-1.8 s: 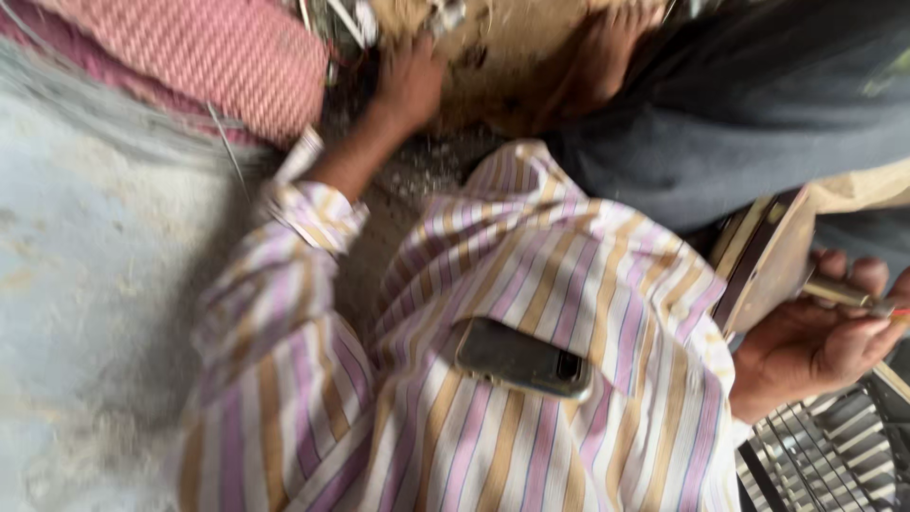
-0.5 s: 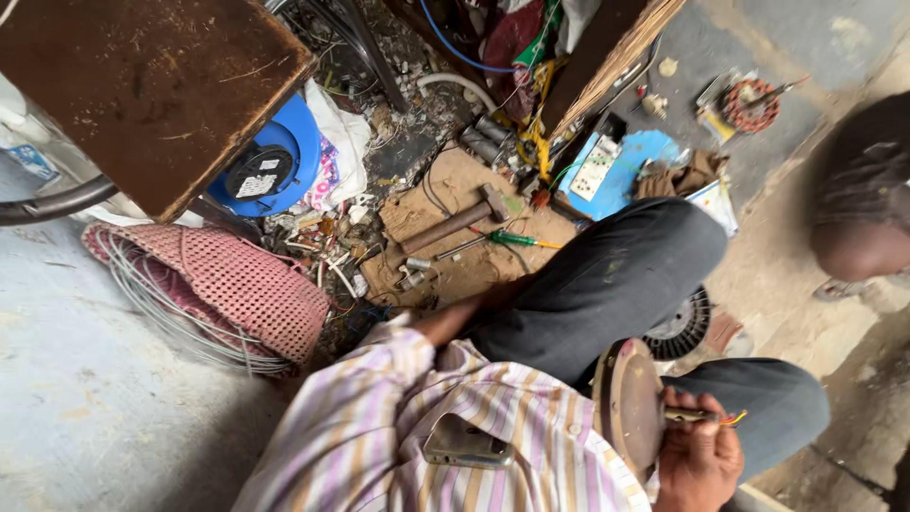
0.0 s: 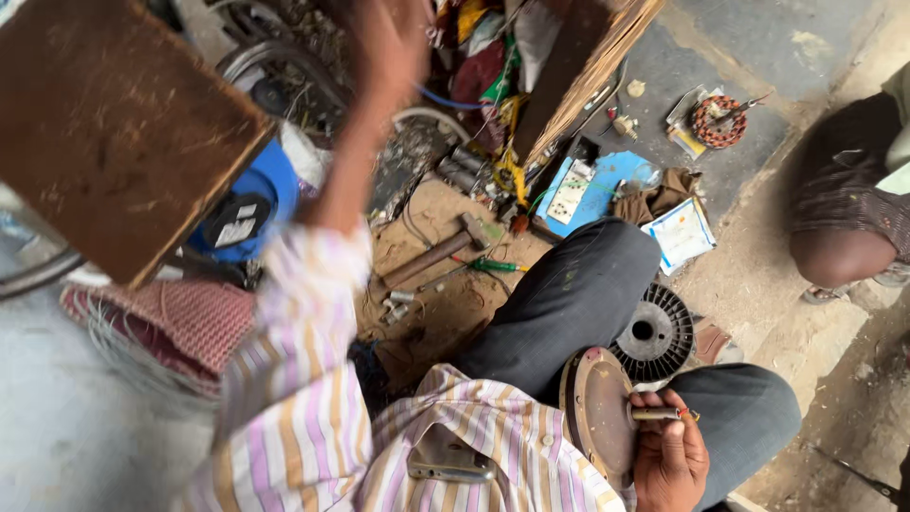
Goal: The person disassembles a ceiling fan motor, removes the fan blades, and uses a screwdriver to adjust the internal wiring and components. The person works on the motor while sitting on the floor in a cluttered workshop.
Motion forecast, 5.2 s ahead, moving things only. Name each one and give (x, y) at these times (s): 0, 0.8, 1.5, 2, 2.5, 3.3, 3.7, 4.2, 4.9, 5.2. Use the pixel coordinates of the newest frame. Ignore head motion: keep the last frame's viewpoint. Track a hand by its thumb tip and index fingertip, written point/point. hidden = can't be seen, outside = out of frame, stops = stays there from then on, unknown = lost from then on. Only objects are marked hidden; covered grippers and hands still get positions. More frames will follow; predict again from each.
round brown ceiling fan motor with shaft: (603, 415) (635, 386) (632, 409) (655, 398) (678, 416) (668, 425) (667, 427) (650, 427) (639, 405) (632, 404)
yellow tester screwdriver: hidden hidden (446, 186) (622, 316) (661, 338) (655, 354) (654, 360) (607, 385) (610, 380) (616, 389)
left hand: (446, 235)/(441, 239) (436, 236)/(432, 235) (477, 237)/(480, 235) (638, 344)/(639, 330) (678, 384)/(656, 357) (679, 404)/(701, 367) (666, 402)/(686, 375) (613, 410)/(631, 392) (603, 387)/(621, 373) (612, 397)/(625, 382)
right hand: (679, 419)/(670, 391) (705, 406)/(687, 374) (703, 382)/(685, 375) (698, 372)/(679, 368) (693, 377)/(675, 374) (687, 387)/(670, 383) (682, 389)/(667, 386) (714, 407)/(694, 401) (687, 417)/(680, 398) (679, 412)/(678, 400)

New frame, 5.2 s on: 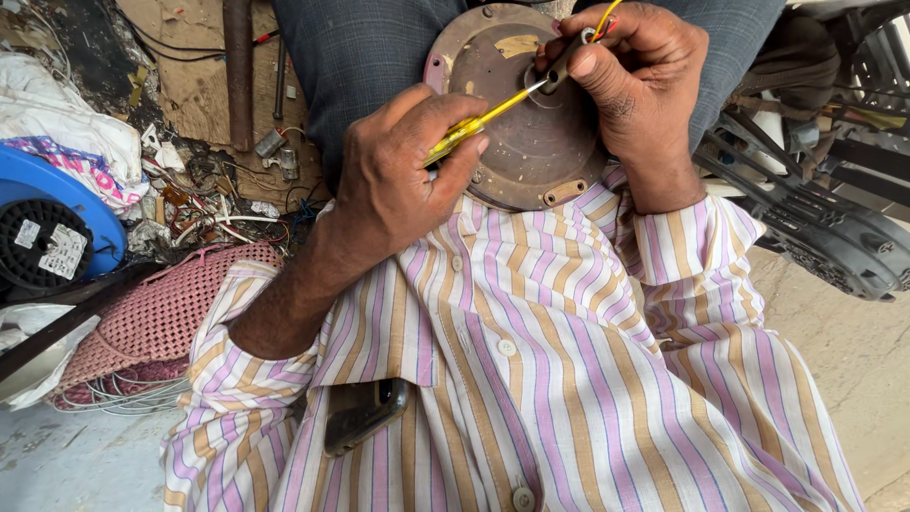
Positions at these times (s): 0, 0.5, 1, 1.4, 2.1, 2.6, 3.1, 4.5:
round brown ceiling fan motor with shaft: (518, 108) (515, 117) (511, 113) (514, 107) (502, 101) (506, 119) (497, 126) (513, 110)
yellow tester screwdriver: (476, 125) (494, 113) (520, 102) (522, 86) (530, 80) (522, 65) (514, 65) (511, 89)
left hand: (482, 139)/(476, 104) (500, 126)/(494, 89) (516, 131)/(498, 99) (513, 107)/(496, 91) (507, 115)/(494, 109) (478, 64)/(478, 63) (474, 82)/(485, 52) (485, 114)/(488, 79)
right hand: (578, 58)/(574, 27) (578, 65)/(568, 30) (578, 56)/(570, 20) (577, 46)/(571, 13) (574, 39)/(578, 10) (579, 44)/(574, 11) (578, 54)/(557, 22) (576, 58)/(574, 19)

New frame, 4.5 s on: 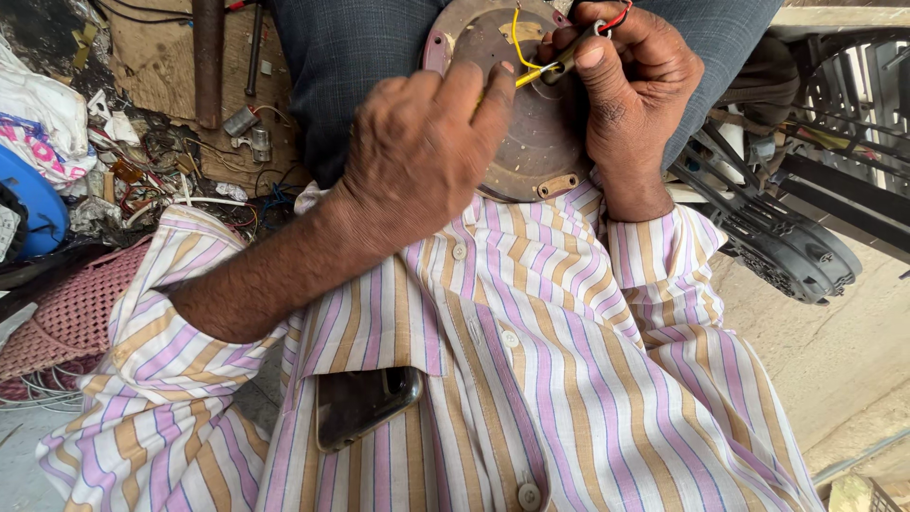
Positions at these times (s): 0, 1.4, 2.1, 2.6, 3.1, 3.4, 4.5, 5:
round brown ceiling fan motor with shaft: (519, 102) (509, 115) (521, 116) (525, 100) (532, 118) (530, 80) (611, 52) (600, 30)
yellow tester screwdriver: (520, 81) (536, 56) (551, 74) hidden hidden hidden (238, 157) (260, 135)
left hand: (492, 104)/(497, 68) (499, 47)/(504, 33) (528, 84)/(520, 66) (530, 97)/(524, 87) (534, 112)/(552, 108) (519, 139)/(528, 114) (255, 158)/(233, 151) (273, 145)/(247, 138)
right hand: (589, 55)/(587, 16) (602, 56)/(576, 16) (602, 59)/(578, 12) (604, 58)/(590, 14) (603, 56)/(581, 23) (575, 70)/(613, 2) (672, 50)/(664, 6) (663, 17)/outside

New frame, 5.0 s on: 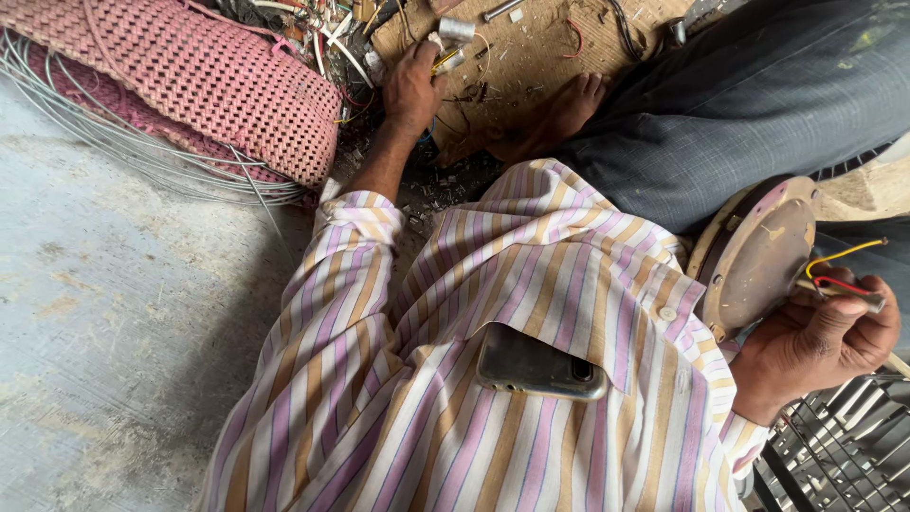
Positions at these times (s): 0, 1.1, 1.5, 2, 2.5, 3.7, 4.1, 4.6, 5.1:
round brown ceiling fan motor with shaft: (756, 256) (726, 254) (722, 240) (722, 240) (705, 264) (685, 278) (694, 288) (701, 280) (687, 258)
yellow tester screwdriver: (444, 60) (526, 88) (728, 303) (707, 254) (739, 258) (804, 270) (814, 289) (826, 305) (812, 213)
cylindrical capacitor with white clamp: (446, 61) (579, 119) (752, 311) (767, 335) (769, 279) (814, 291) (813, 296) (814, 303) (789, 261)
left hand: (443, 76)/(434, 51) (538, 118)/(567, 89) (706, 261)/(767, 296) (701, 321)/(793, 280) (706, 287)/(795, 243) (762, 287)/(835, 271) (763, 297)/(836, 282) (776, 300)/(850, 280) (780, 254)/(836, 225)
right hand: (859, 310)/(869, 290) (817, 300)/(863, 299) (731, 302)/(788, 283) (743, 341)/(790, 336) (801, 317)/(851, 317) (764, 312)/(840, 336) (810, 331)/(863, 335) (803, 325)/(857, 327) (757, 292)/(831, 302)

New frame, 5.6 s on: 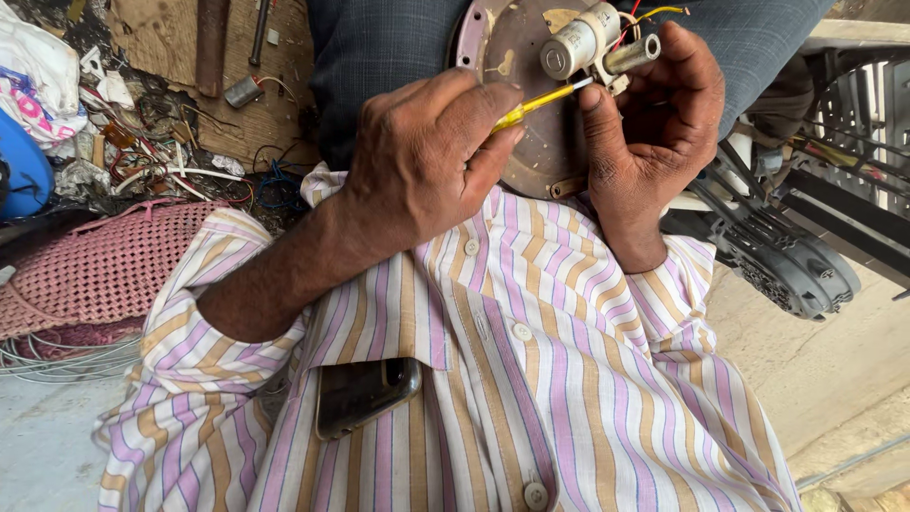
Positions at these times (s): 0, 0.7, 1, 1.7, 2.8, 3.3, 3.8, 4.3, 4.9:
round brown ceiling fan motor with shaft: (540, 97) (535, 97) (536, 92) (540, 77) (542, 81) (543, 80) (543, 85) (540, 83) (536, 81)
yellow tester screwdriver: (529, 107) (539, 97) (552, 90) (538, 93) (549, 89) (557, 84) (566, 72) (503, 100) (534, 94)
cylindrical capacitor with white clamp: (579, 43) (577, 39) (578, 34) (585, 22) (578, 32) (581, 29) (577, 31) stops
left hand: (518, 134)/(509, 95) (522, 127)/(524, 97) (527, 128)/(530, 95) (521, 122)/(521, 53) (530, 99)/(530, 56) (545, 103)/(535, 56) (538, 110)/(506, 114) (510, 122)/(497, 92) (515, 119)/(506, 91)
right hand: (593, 97)/(674, 39) (590, 87)/(673, 26) (591, 82)/(669, 27) (589, 80)/(661, 26) (583, 80)/(659, 21) (588, 75)/(658, 16) (577, 80)/(663, 8) (579, 86)/(664, 19) (578, 87)/(661, 18)

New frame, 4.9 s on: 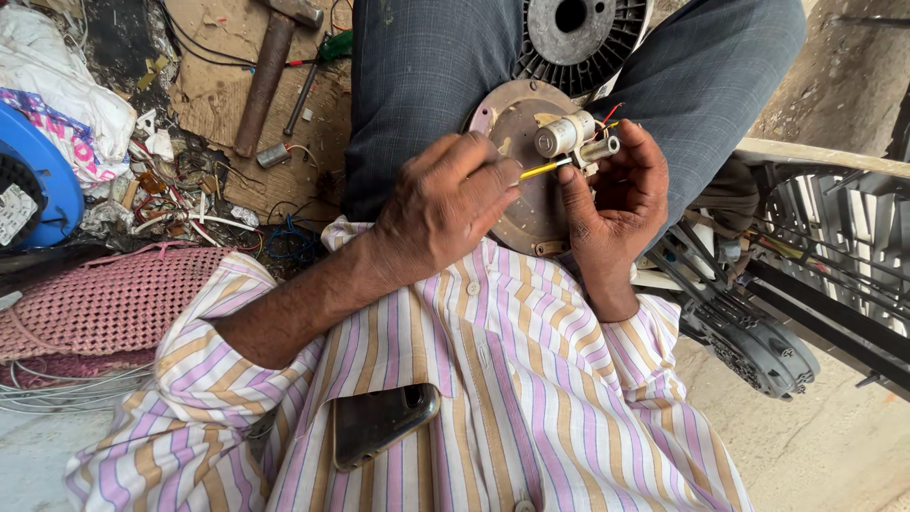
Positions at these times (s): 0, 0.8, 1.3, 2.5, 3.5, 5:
round brown ceiling fan motor with shaft: (533, 164) (531, 164) (536, 168) (541, 185) stops
yellow tester screwdriver: (532, 172) (540, 170) (535, 175) (594, 112) (661, 157) (661, 105)
cylindrical capacitor with white clamp: (563, 134) (566, 131) (568, 137) (602, 141) hidden hidden
left hand: (516, 190)/(510, 168) (522, 181)/(513, 169) (532, 176)/(535, 150) (579, 181)/(623, 116) (651, 184)/(648, 166) (650, 152)/(644, 135)
right hand: (566, 170)/(629, 126) (566, 168)/(627, 125) (565, 172)/(625, 130) (680, 182)/(716, 174) (674, 183)/(718, 166) (627, 175)/(684, 157)

